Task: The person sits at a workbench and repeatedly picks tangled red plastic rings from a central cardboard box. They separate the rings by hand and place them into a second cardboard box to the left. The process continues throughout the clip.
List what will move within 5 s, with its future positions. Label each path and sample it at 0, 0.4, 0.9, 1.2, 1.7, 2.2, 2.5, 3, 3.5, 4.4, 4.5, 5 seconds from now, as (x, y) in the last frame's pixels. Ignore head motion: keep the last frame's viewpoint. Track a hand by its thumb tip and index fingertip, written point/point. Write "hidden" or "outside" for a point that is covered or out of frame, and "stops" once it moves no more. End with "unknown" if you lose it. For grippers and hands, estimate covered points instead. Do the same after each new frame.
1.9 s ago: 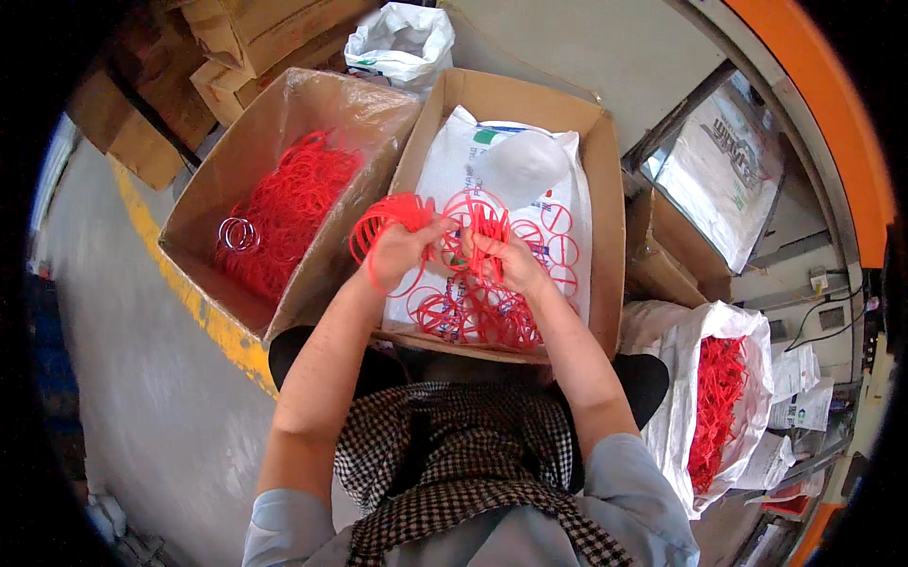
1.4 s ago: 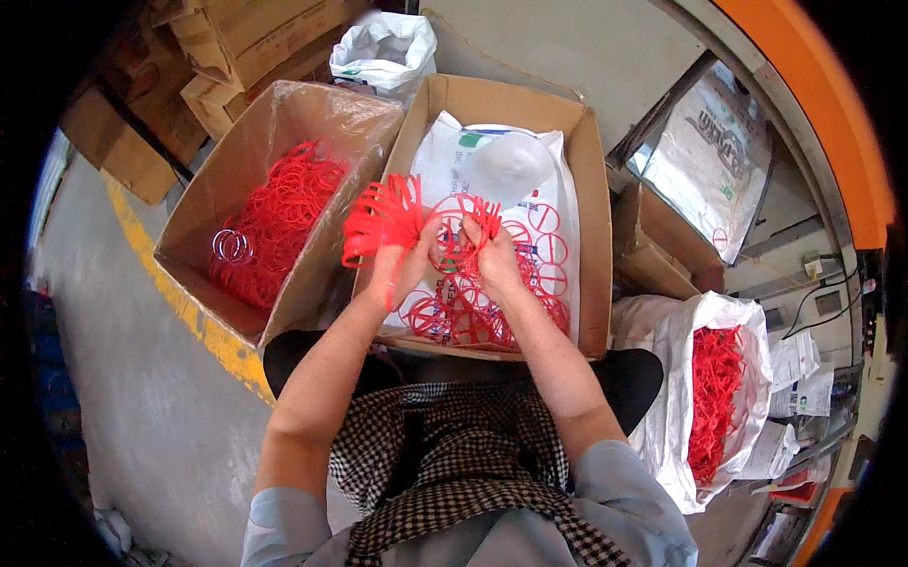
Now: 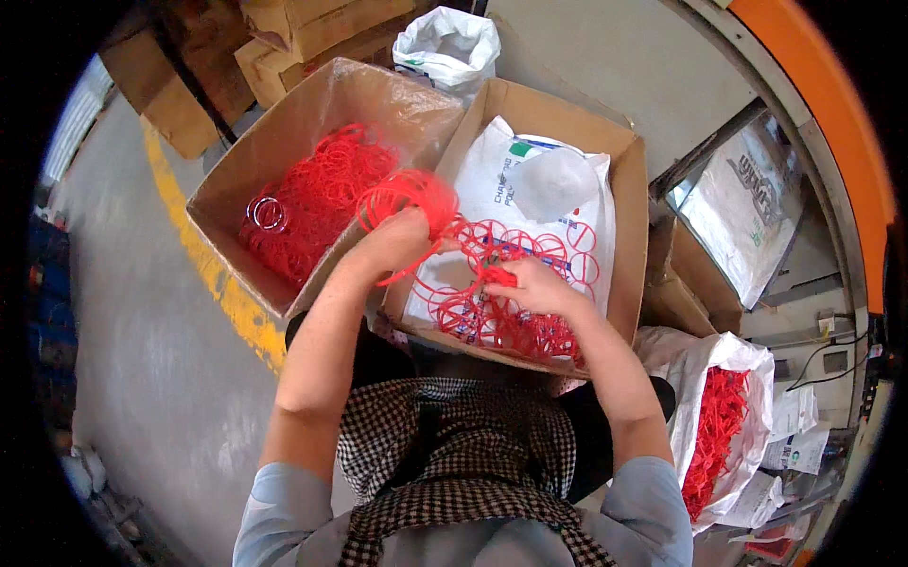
bundle of red plastic rings: (407, 210) (418, 234) (272, 214) hidden hidden hidden hidden hidden hidden hidden hidden hidden
bunch of red plastic sprue scraps: (498, 278) (521, 297) (655, 300) (738, 383) hidden hidden hidden hidden hidden hidden hidden hidden
bundle of red plastic rings: hidden hidden hidden hidden hidden hidden hidden hidden hidden (495, 232) (488, 238) (425, 196)
left hand: (456, 248)/(451, 227) (458, 286)/(462, 250) (293, 209)/(289, 212) (328, 129)/(320, 136) (443, 187)/(442, 182) (475, 251)/(471, 243) (482, 243)/(477, 237) (482, 256)/(475, 252) (480, 248)/(477, 235) (476, 206)/(479, 224) (475, 208)/(476, 227) (441, 170)/(461, 166)
right hand: (504, 284)/(501, 273) (531, 308)/(525, 291) (639, 306)/(637, 305) (725, 387)/(742, 388) (662, 287)/(665, 276) (581, 258)/(590, 246) (592, 256)/(592, 253) (594, 243)/(597, 243) (584, 234)/(587, 230) (502, 225)/(493, 224) (500, 232)/(499, 225) (448, 290)/(447, 274)

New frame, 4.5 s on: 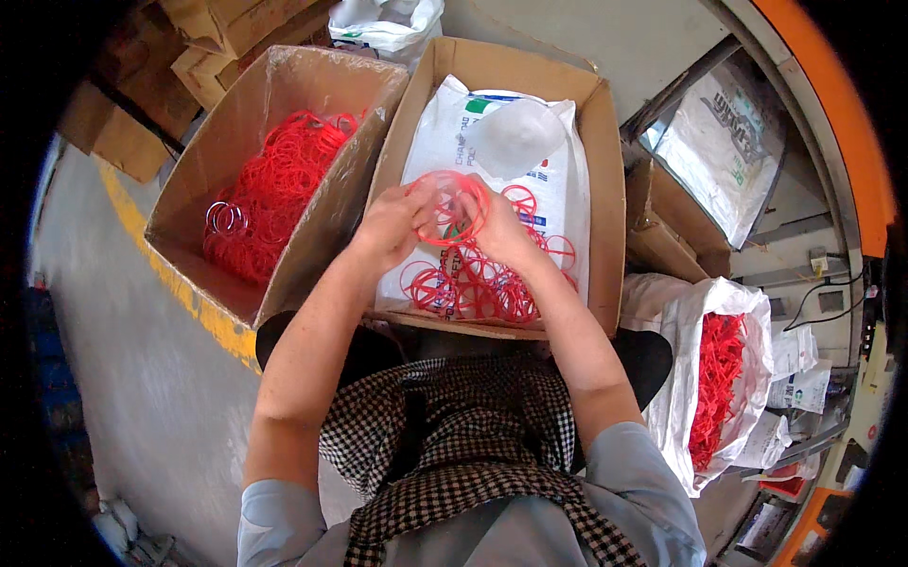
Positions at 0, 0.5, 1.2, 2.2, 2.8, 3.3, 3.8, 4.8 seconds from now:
bundle of red plastic rings: (447, 207) (369, 174) (384, 195) (359, 163) (343, 180) (375, 188) (363, 155) (411, 194)
bunch of red plastic sprue scraps: hidden hidden hidden hidden hidden (487, 185) (531, 228) hidden
left hand: (427, 177)/(432, 197) (381, 143)/(406, 134) (432, 206)/(432, 216) (365, 149)/(372, 140) (391, 165)/(368, 145) (423, 196)/(416, 190) (391, 171)/(386, 164) (408, 172)/(408, 188)
right hand: (460, 198)/(458, 191) (420, 264)/(417, 247) (477, 196)/(470, 199) (428, 256)/(433, 251) (455, 231)/(459, 226) (464, 185)/(479, 181) (492, 196)/(500, 221) (444, 198)/(451, 189)

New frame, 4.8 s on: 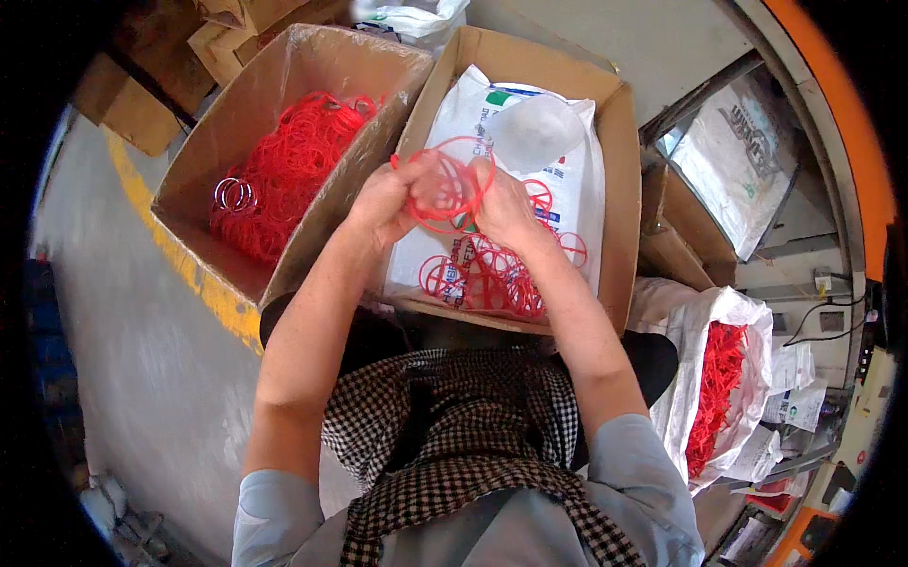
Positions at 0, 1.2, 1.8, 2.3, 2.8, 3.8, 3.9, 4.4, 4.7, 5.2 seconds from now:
bundle of red plastic rings: (433, 180) (396, 178) (385, 158) (400, 187) (401, 151) (400, 163) (389, 177) (387, 146) (409, 188) (401, 161)
bunch of red plastic sprue scraps: hidden (496, 187) (492, 189) (490, 191) (496, 183) (488, 195) (482, 198) (473, 198) (469, 198) (531, 180)
left hand: (431, 157)/(430, 174) (444, 176)/(440, 187) (414, 129)/(433, 122) (449, 197)/(432, 199) (438, 177)/(428, 168) (457, 180)/(457, 180) (445, 179)/(445, 187) (396, 135)/(405, 120) (452, 201)/(436, 198) (440, 164)/(436, 177)
right hand: (464, 187)/(471, 178) (476, 191)/(465, 184) (445, 245)/(447, 241) (479, 193)/(488, 183) (477, 178)/(483, 201) (467, 198)/(465, 201) (481, 194)/(484, 185) (458, 244)/(461, 239) (465, 207)/(473, 195) (510, 180)/(504, 178)

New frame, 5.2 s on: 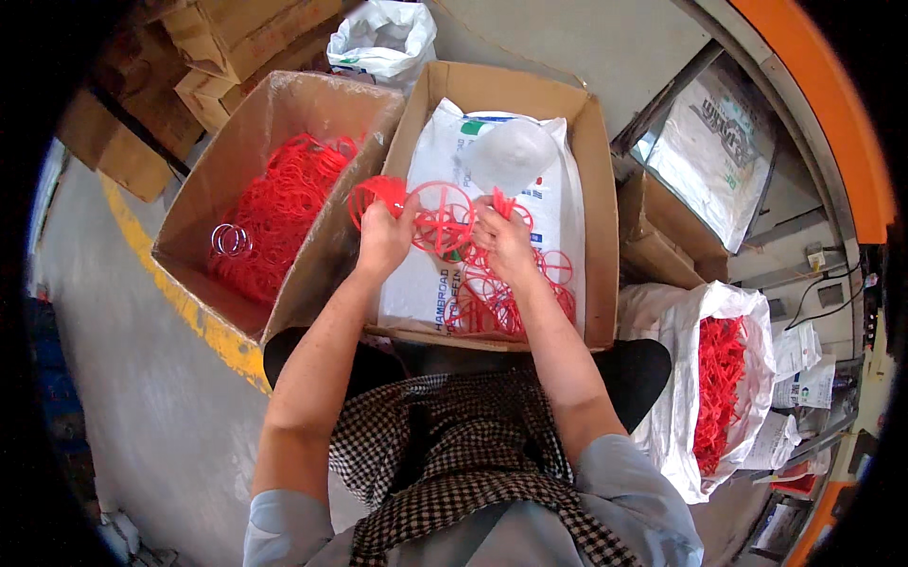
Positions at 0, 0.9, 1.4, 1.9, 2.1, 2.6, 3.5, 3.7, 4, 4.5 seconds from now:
bundle of red plastic rings: (379, 201) (394, 210) (406, 202) (421, 197) (374, 192) (393, 230) (364, 200) (378, 198) (399, 230) (407, 204)
bunch of red plastic sprue scraps: (501, 206) (441, 261) (491, 212) (484, 225) (475, 265) (474, 235) (464, 257) (474, 269) (477, 228) (489, 207)
left hand: (415, 200)/(412, 212) (409, 200)/(416, 209) (431, 206)/(432, 217) (440, 203)/(440, 231) (358, 162)/(381, 154) (436, 224)/(429, 215) (389, 168)/(405, 172) (410, 185)/(415, 174) (444, 230)/(442, 229) (426, 190)/(435, 206)
right hand: (481, 208)/(476, 207) (430, 248)/(430, 243) (473, 208)/(469, 218) (483, 204)/(474, 208) (484, 270)/(489, 268) (459, 247)/(467, 244) (469, 266)/(474, 256) (468, 286)/(473, 274) (477, 230)/(482, 222) (472, 200)/(464, 206)

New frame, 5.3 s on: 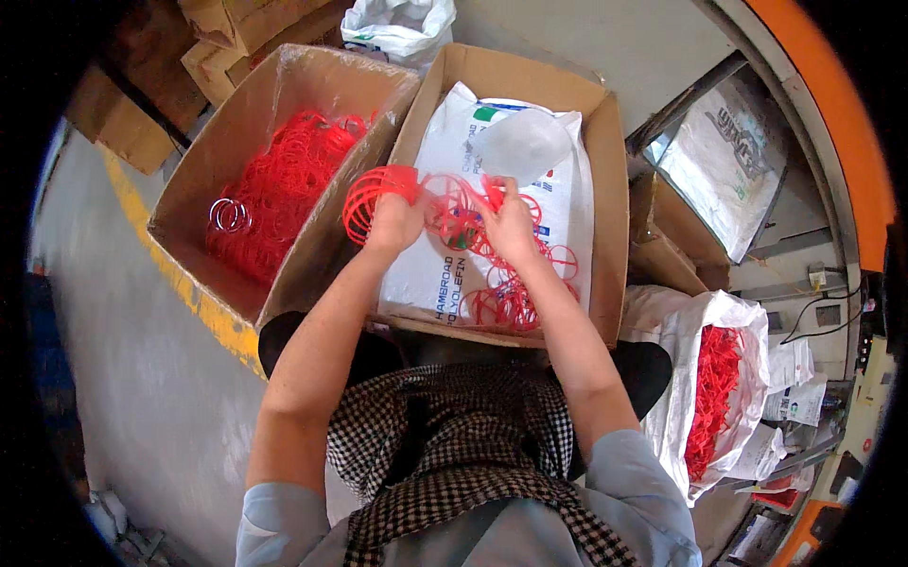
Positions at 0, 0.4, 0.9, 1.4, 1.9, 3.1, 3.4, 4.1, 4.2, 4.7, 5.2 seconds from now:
bundle of red plastic rings: (382, 200) (385, 203) (418, 195) (395, 183) (429, 199) (405, 197) stops
bunch of red plastic sprue scraps: (494, 193) (488, 206) (512, 193) (499, 192) (553, 192) (554, 207) (530, 204) (506, 202) (506, 201) (508, 199) (501, 213)
left hand: (433, 197)/(424, 198) (423, 184)/(427, 190) (445, 184)/(450, 193) (445, 187)/(445, 189) (442, 185)/(454, 187) (450, 195)/(450, 204) (458, 193)/(462, 200) (456, 198)/(450, 190) (458, 199)/(451, 192) (459, 198)/(452, 192) (452, 197)/(445, 183)
right hand: (479, 204)/(494, 190) (478, 191)/(484, 189) (509, 174)/(508, 191) (477, 191)/(469, 202) (528, 188)/(527, 191) (532, 200)/(528, 201) (514, 206)/(509, 203) (466, 216)/(472, 203) (466, 216)/(475, 202) (469, 210)/(477, 192) (478, 219)/(469, 211)

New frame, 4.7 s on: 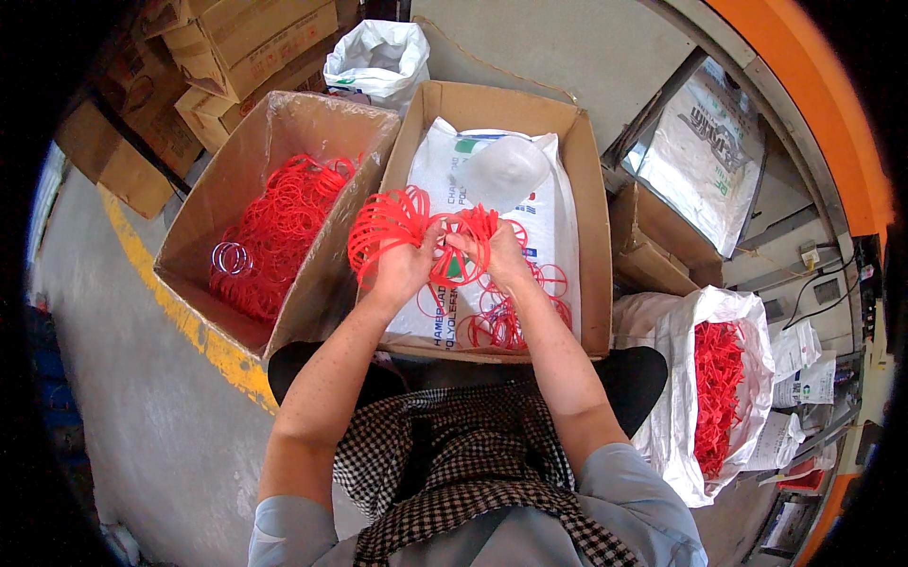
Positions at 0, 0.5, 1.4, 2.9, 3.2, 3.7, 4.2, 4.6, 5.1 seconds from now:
bundle of red plastic rings: (390, 228) (391, 233) (402, 231) (400, 232) (396, 232) (401, 235) (411, 235) (408, 231) (389, 234)
bunch of red plastic sprue scraps: (482, 224) (478, 238) (497, 229) (501, 207) (494, 214) (492, 239) (459, 232) (457, 232) (443, 238)
left hand: (438, 229)/(431, 224) (432, 229)/(425, 216) (446, 238)/(438, 219) (424, 218)/(435, 236) (426, 224)/(432, 229) (426, 218)/(428, 236) (452, 246)/(452, 242) (442, 237)/(437, 223) (421, 222)/(411, 212)
right hand: (447, 239)/(454, 222) (457, 246)/(449, 240) (487, 214)/(474, 223) (495, 191)/(483, 204) (484, 204)/(478, 214) (474, 237)/(478, 239) (447, 238)/(456, 223) (446, 247)/(452, 236) (446, 255)/(449, 235)

